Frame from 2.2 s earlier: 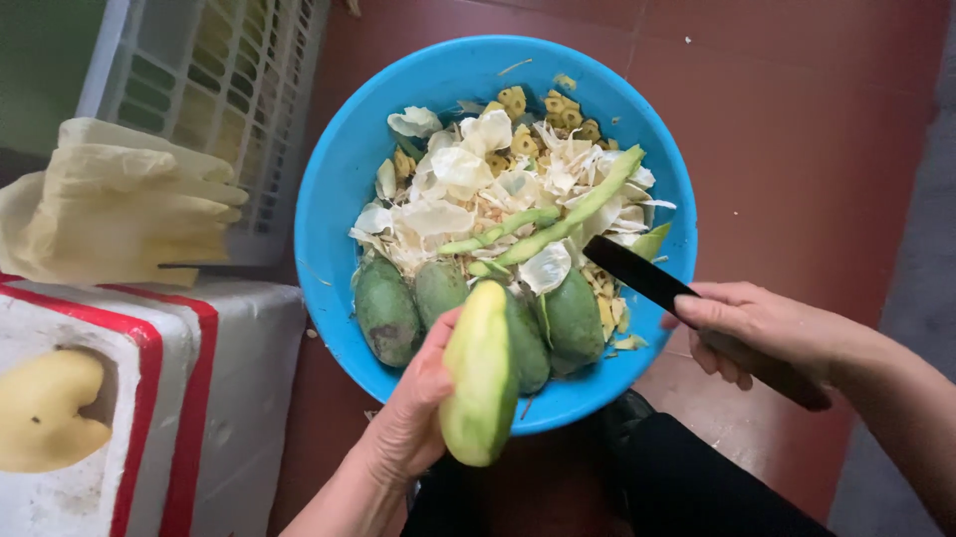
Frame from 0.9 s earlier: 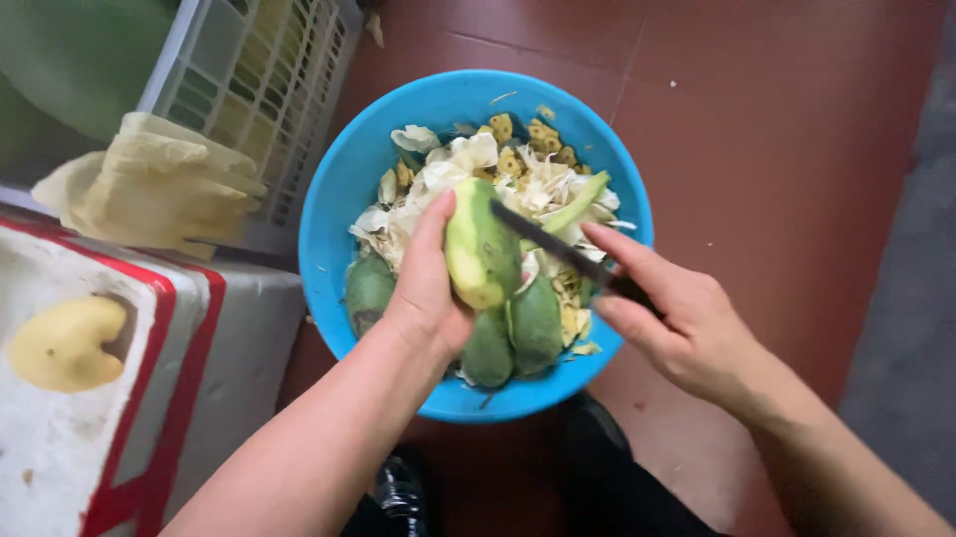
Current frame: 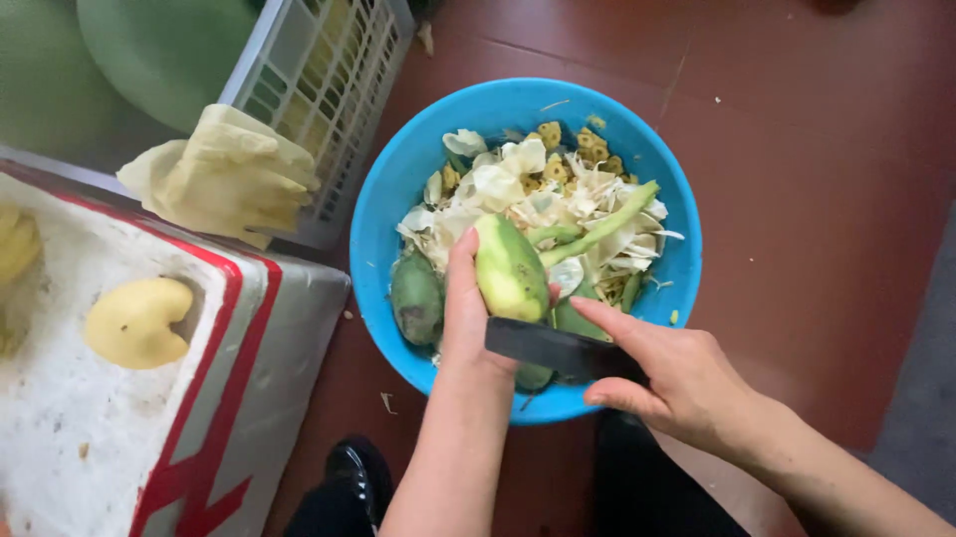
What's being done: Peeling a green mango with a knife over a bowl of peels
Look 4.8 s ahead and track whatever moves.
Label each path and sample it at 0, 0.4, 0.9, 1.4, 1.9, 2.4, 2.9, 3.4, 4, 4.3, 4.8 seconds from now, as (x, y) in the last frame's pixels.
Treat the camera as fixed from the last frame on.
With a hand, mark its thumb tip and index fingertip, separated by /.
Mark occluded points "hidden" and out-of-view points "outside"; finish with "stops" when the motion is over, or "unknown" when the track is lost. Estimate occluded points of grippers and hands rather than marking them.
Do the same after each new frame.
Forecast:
partly peeled green mango: (511, 272) (492, 277) (487, 274) (501, 279) (502, 285) (518, 292) (512, 297) (502, 296) (549, 329) (518, 293) (498, 285)
black-bladed knife: (609, 361) (600, 352) (600, 349) (585, 321) (574, 309) (572, 290) (572, 300) (575, 296) (602, 286) (640, 286) (614, 302)
left hand: (464, 232)/(505, 229) (442, 243)/(488, 242) (439, 240)/(483, 236) (454, 248)/(494, 240) (460, 243)/(492, 247) (478, 250)/(510, 247) (476, 266)/(508, 261) (466, 273)/(493, 256) (519, 297)/(552, 261) (532, 285)/(496, 239) (453, 257)/(490, 249)
right hand: (591, 401)/(587, 307) (584, 388)/(582, 302) (580, 377)/(577, 296) (564, 348)/(567, 275) (548, 330)/(547, 254) (543, 310)/(541, 243) (544, 319)/(544, 244) (554, 316)/(552, 246) (597, 240)/(572, 235) (634, 250)/(604, 233) (609, 304)/(578, 254)

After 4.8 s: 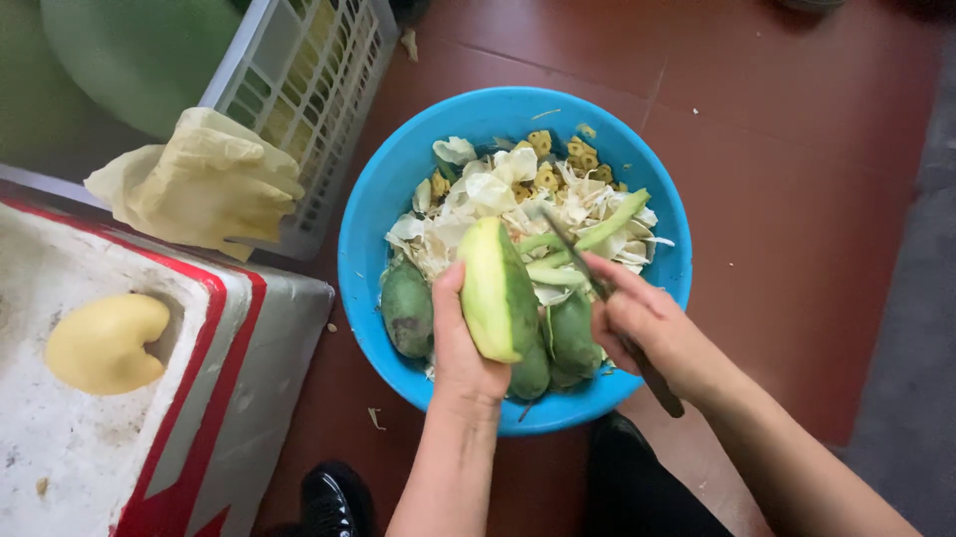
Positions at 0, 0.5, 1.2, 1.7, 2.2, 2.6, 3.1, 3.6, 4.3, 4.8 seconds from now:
partly peeled green mango: (496, 289) (486, 287) (488, 288) (502, 295) (503, 295) (507, 305) (503, 304) (506, 303) (534, 320) (522, 313)
black-bladed knife: (612, 306) (588, 375) (578, 349) (564, 317) (568, 311) (567, 311) (564, 302) (579, 302) (589, 285) (639, 287)
left hand: (452, 262)/(487, 253) (441, 262)/(483, 250) (448, 266)/(483, 254) (459, 265)/(487, 265) (462, 264)/(489, 258) (466, 274)/(500, 269) (465, 278)/(494, 271) (462, 271)/(500, 266) (501, 283)/(540, 271) (478, 278)/(528, 275)
right hand: (608, 308)/(576, 258) (566, 408)/(562, 316) (554, 371)/(555, 295) (533, 342)/(531, 266) (545, 329)/(538, 262) (539, 329)/(534, 258) (542, 323)/(541, 247) (551, 323)/(549, 248) (581, 266)/(560, 228) (625, 263)/(609, 225)

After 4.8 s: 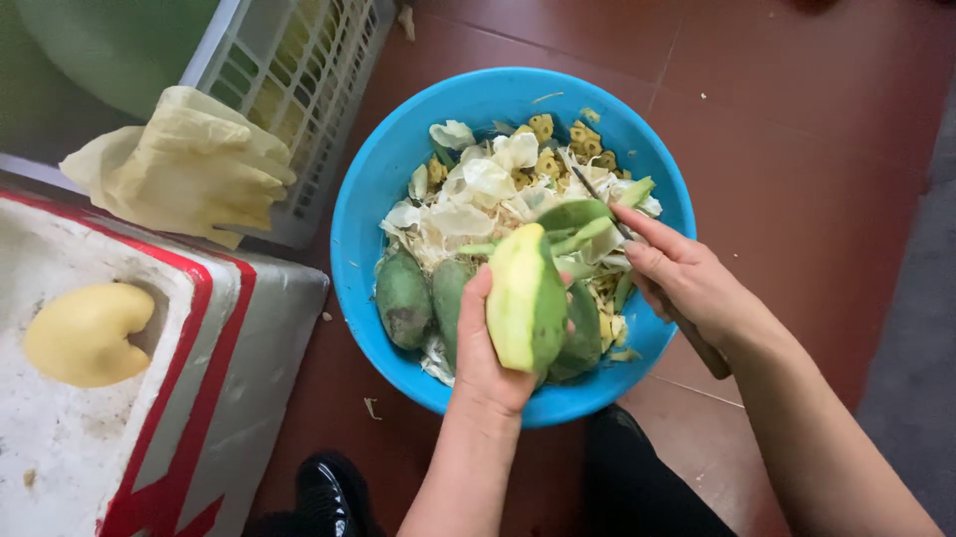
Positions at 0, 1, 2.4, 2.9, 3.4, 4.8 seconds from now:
partly peeled green mango: (526, 298) (490, 283) (508, 281) (513, 286) (505, 288) (528, 303)
black-bladed knife: (648, 272) (601, 362) (578, 312) (588, 310) (600, 315) (646, 260)
left hand: (480, 262)/(531, 258) (445, 264)/(484, 253) (468, 250)/(472, 231) (465, 252)/(496, 245) (472, 257)/(510, 253) (492, 261)/(544, 261)
right hand: (634, 246)/(617, 206) (582, 398)/(580, 307) (551, 329)/(545, 259) (565, 329)/(561, 258) (574, 329)/(566, 246) (630, 271)/(629, 224)

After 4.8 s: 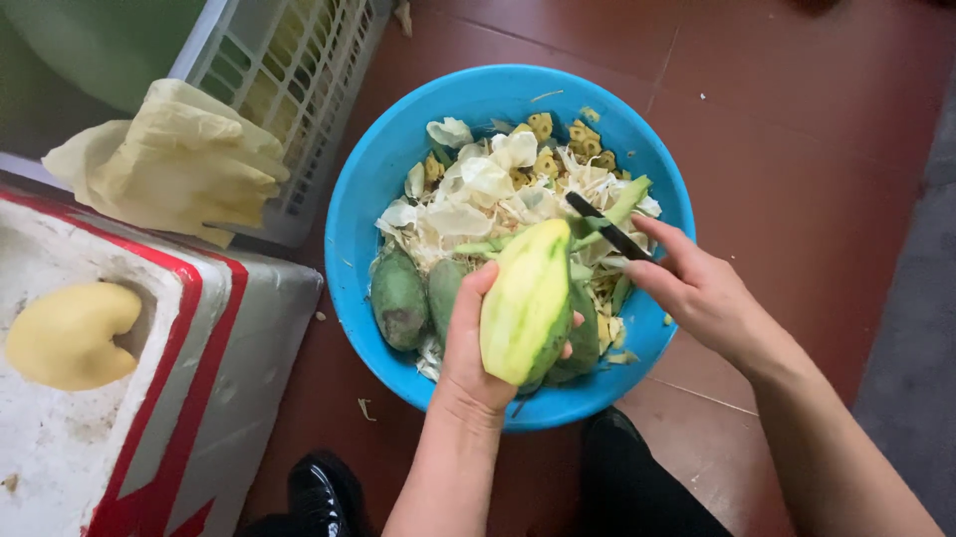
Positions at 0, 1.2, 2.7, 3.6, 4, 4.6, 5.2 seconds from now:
partly peeled green mango: (527, 303) (545, 314) (508, 279) (509, 271) (499, 267) (508, 276) (527, 293)
black-bladed knife: (645, 261) (636, 260) (616, 354) (603, 321) (606, 323) (611, 313) (609, 281)
left hand: (492, 260)/(544, 261) (516, 261)/(557, 264) (472, 258)/(508, 247) (471, 248)/(486, 235) (469, 247)/(472, 218) (480, 245)/(483, 221) (496, 256)/(527, 253)
right hand: (630, 272)/(629, 226) (604, 279)/(611, 212) (583, 384)/(591, 292) (571, 350)/(581, 266) (582, 344)/(576, 271) (578, 325)/(576, 256) (579, 296)/(582, 226)

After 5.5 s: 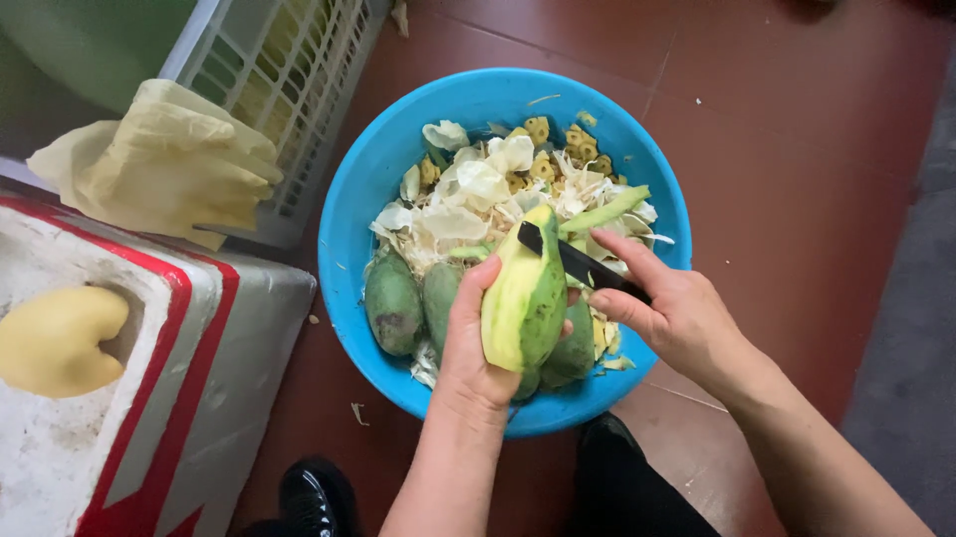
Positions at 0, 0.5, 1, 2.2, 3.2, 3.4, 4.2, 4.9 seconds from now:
partly peeled green mango: (524, 291) (532, 303) (553, 329) (495, 278) (509, 278) (511, 278) (508, 276) (530, 291)
black-bladed knife: (615, 283) (612, 270) (644, 289) (615, 355) (609, 333) (597, 320) (586, 307) (597, 287)
left hand: (493, 250)/(528, 255) (497, 250)/(535, 251) (531, 285)/(559, 265) (457, 251)/(502, 251) (472, 251)/(498, 245) (475, 255)/(495, 240) (480, 260)/(477, 225) (503, 260)/(508, 225)
right hand: (590, 300)/(591, 229) (585, 287)/(589, 218) (610, 234)/(589, 212) (588, 391)/(587, 303) (577, 367)/(585, 276) (567, 347)/(575, 265) (573, 333)/(564, 264) (571, 301)/(567, 231)

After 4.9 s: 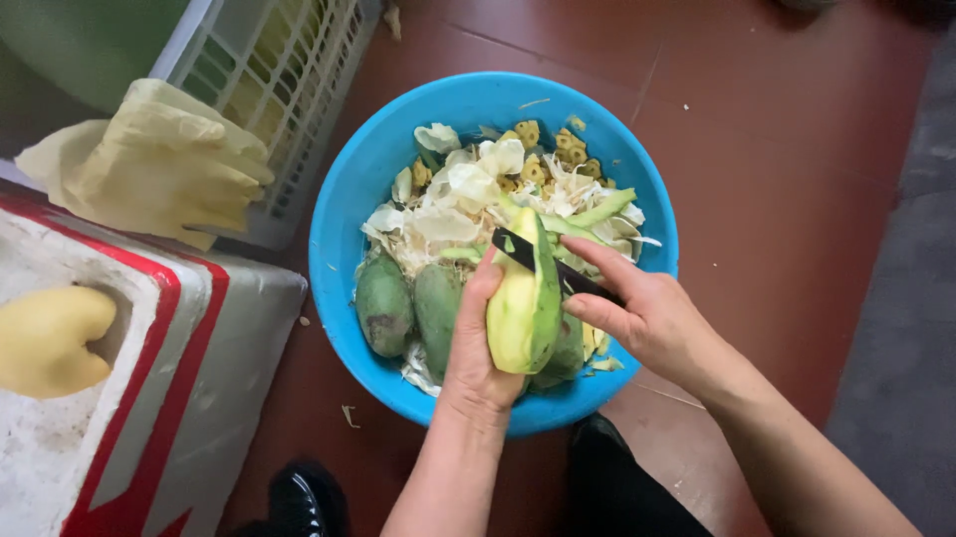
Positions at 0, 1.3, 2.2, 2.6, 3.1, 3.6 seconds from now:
partly peeled green mango: (523, 294) (507, 281) (495, 278) (508, 275) (506, 273) (515, 273)
black-bladed knife: (589, 289) (637, 292) (610, 357) (601, 333) (600, 326) (606, 297)
left hand: (496, 262)/(502, 229) (474, 252)/(522, 248) (461, 253)/(512, 251) (473, 251)/(514, 246) (474, 251)/(503, 242) (482, 250)/(516, 236)
right hand: (563, 303)/(559, 234) (623, 301)/(619, 257) (580, 389)/(583, 299) (571, 363)/(579, 273) (569, 354)/(578, 270) (592, 323)/(581, 262)

